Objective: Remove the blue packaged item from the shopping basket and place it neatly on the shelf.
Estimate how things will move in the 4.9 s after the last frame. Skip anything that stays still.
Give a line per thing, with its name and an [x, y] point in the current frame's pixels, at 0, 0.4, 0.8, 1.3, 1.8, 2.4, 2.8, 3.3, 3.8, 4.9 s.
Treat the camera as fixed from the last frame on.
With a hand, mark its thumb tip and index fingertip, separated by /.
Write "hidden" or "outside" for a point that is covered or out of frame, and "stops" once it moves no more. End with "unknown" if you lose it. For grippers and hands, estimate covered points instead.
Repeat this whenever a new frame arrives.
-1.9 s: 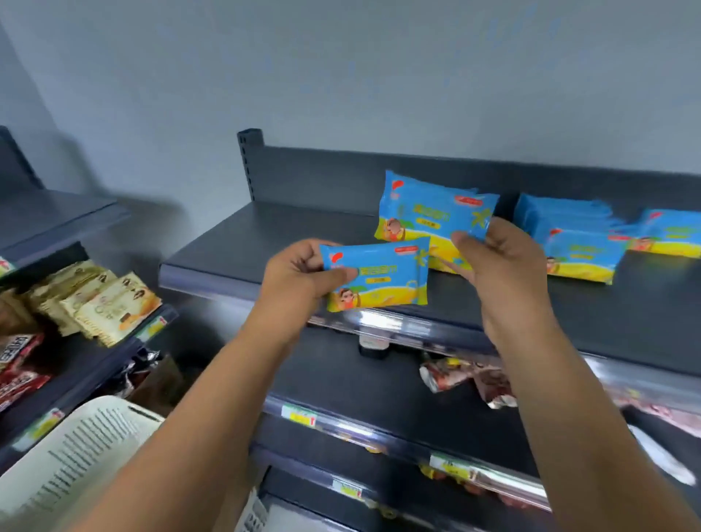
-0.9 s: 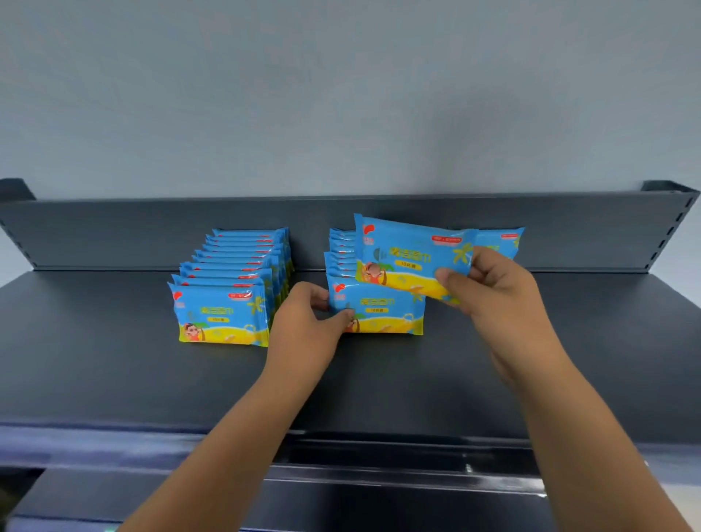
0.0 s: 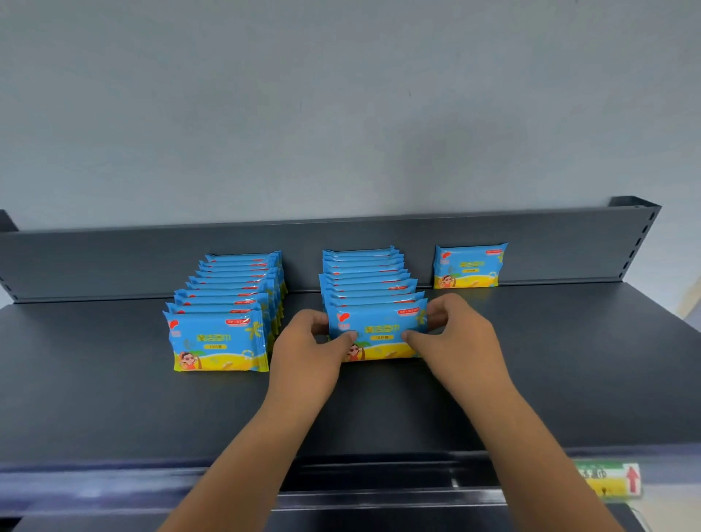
left hand: [352, 329]/[337, 319] [357, 317]/[328, 283] [262, 339]/[227, 308] outside unknown
right hand: [405, 333]/[426, 312] [422, 312]/[451, 275] [293, 321]/[306, 277] outside outside outside outside outside outside outside

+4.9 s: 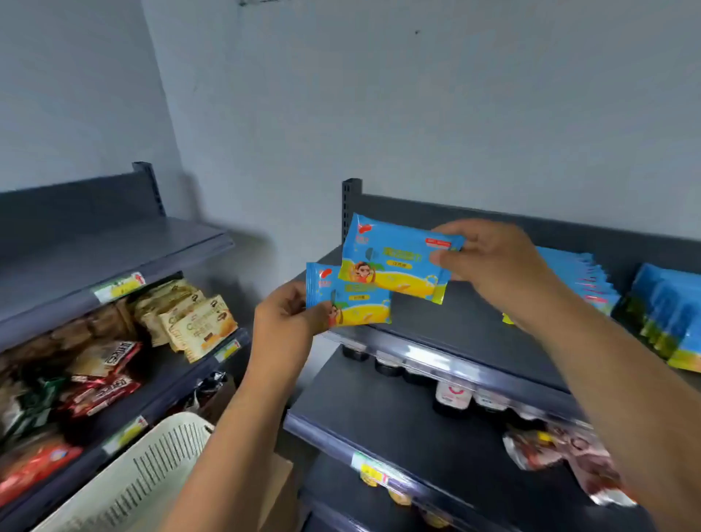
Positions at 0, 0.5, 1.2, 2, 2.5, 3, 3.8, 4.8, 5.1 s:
blue and yellow wipes pack: [348, 297] [567, 302] outside outside outside outside outside outside outside
blue and yellow wipes pack: [399, 259] [651, 256] outside outside outside outside outside outside outside
left hand: [327, 311]/[329, 297] [525, 310]/[532, 295] outside outside outside outside outside outside outside
right hand: [430, 254]/[424, 239] [690, 264]/[699, 248] outside outside outside outside outside outside outside

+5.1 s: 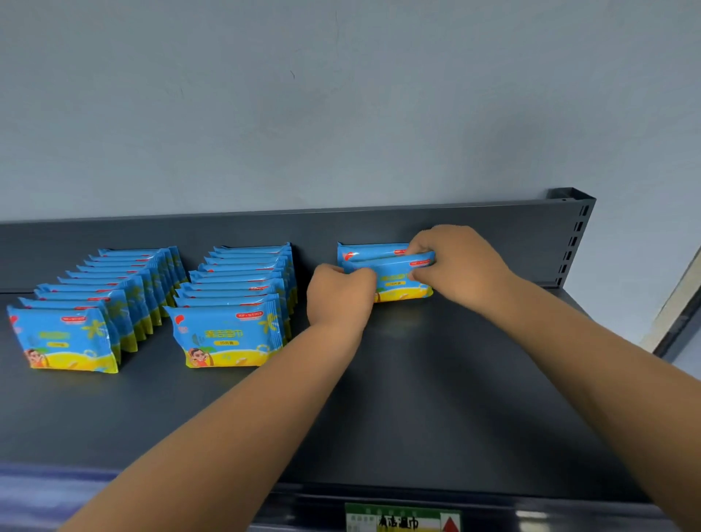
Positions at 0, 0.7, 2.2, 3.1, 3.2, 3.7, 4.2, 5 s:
left hand: [365, 277]/[351, 286] [359, 259]/[331, 264] unknown
right hand: [414, 274]/[410, 257] [398, 236]/[415, 216] unknown

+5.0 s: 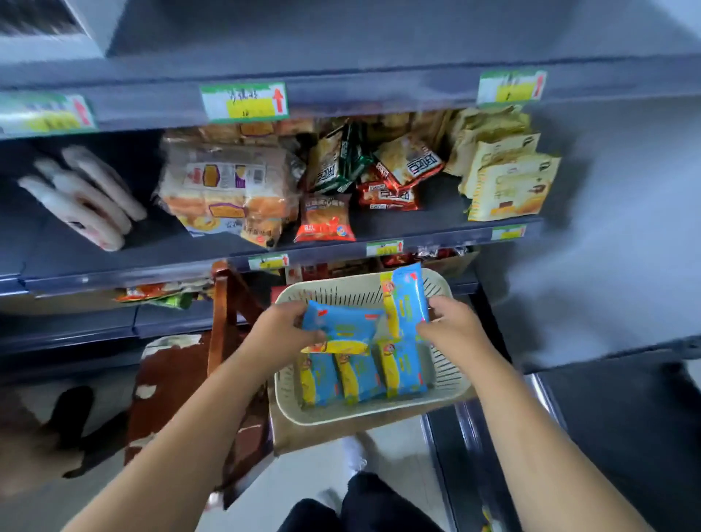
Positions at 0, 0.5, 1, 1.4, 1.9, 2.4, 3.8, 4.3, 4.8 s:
blue and yellow wipes pack: [341, 328] [422, 345] outside hidden hidden hidden hidden hidden hidden
blue and yellow wipes pack: [404, 302] [544, 320] hidden hidden hidden hidden hidden hidden hidden
left hand: [328, 339]/[312, 333] [383, 339]/[391, 320] outside unknown
right hand: [421, 330]/[415, 319] [598, 345]/[586, 316] unknown

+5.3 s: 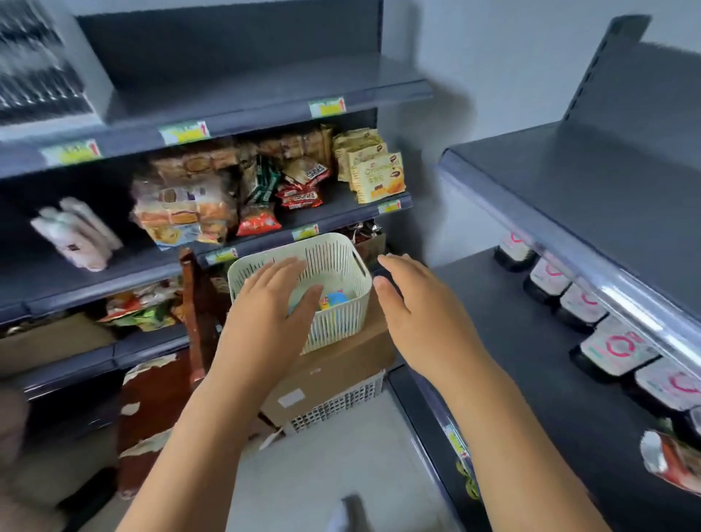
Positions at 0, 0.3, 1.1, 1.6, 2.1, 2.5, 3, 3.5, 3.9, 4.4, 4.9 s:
blue and yellow wipes pack: hidden [280, 294] [305, 316] [305, 320] [275, 243] [322, 198] [658, 213] outside hidden hidden hidden
blue and yellow wipes pack: [334, 299] [334, 299] [332, 307] [331, 317] [319, 224] [386, 159] outside hidden hidden hidden hidden
left hand: [316, 285]/[305, 259] [263, 290]/[263, 281] [304, 307]/[294, 304] [301, 314]/[294, 309] [264, 246]/[261, 238] [300, 205]/[303, 192] [588, 206]/[607, 189] outside unknown
right hand: [383, 275]/[381, 267] [328, 274]/[330, 263] [324, 302]/[332, 304] [332, 307]/[340, 303] [332, 222]/[324, 213] [407, 165]/[400, 141] outside unknown

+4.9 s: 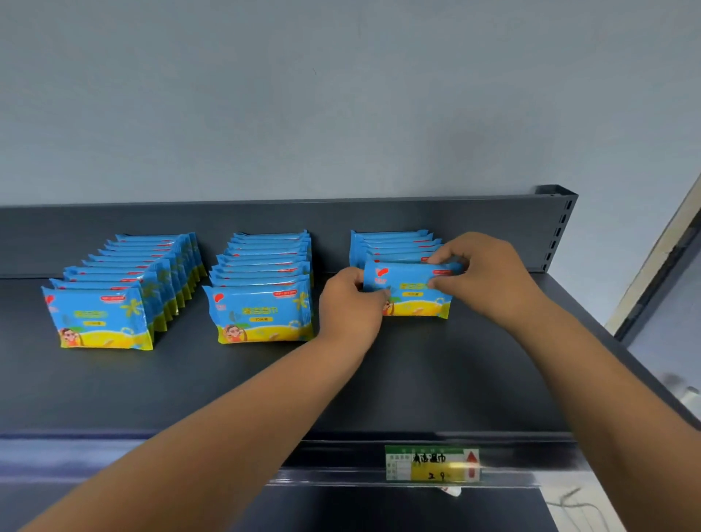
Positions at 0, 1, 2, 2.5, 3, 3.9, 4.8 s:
blue and yellow wipes pack: [409, 290] [350, 300] hidden hidden hidden hidden hidden
left hand: [386, 292]/[378, 280] [169, 322]/[150, 291] outside outside outside outside outside
right hand: [433, 284]/[432, 264] [197, 300]/[219, 259] outside outside outside outside outside

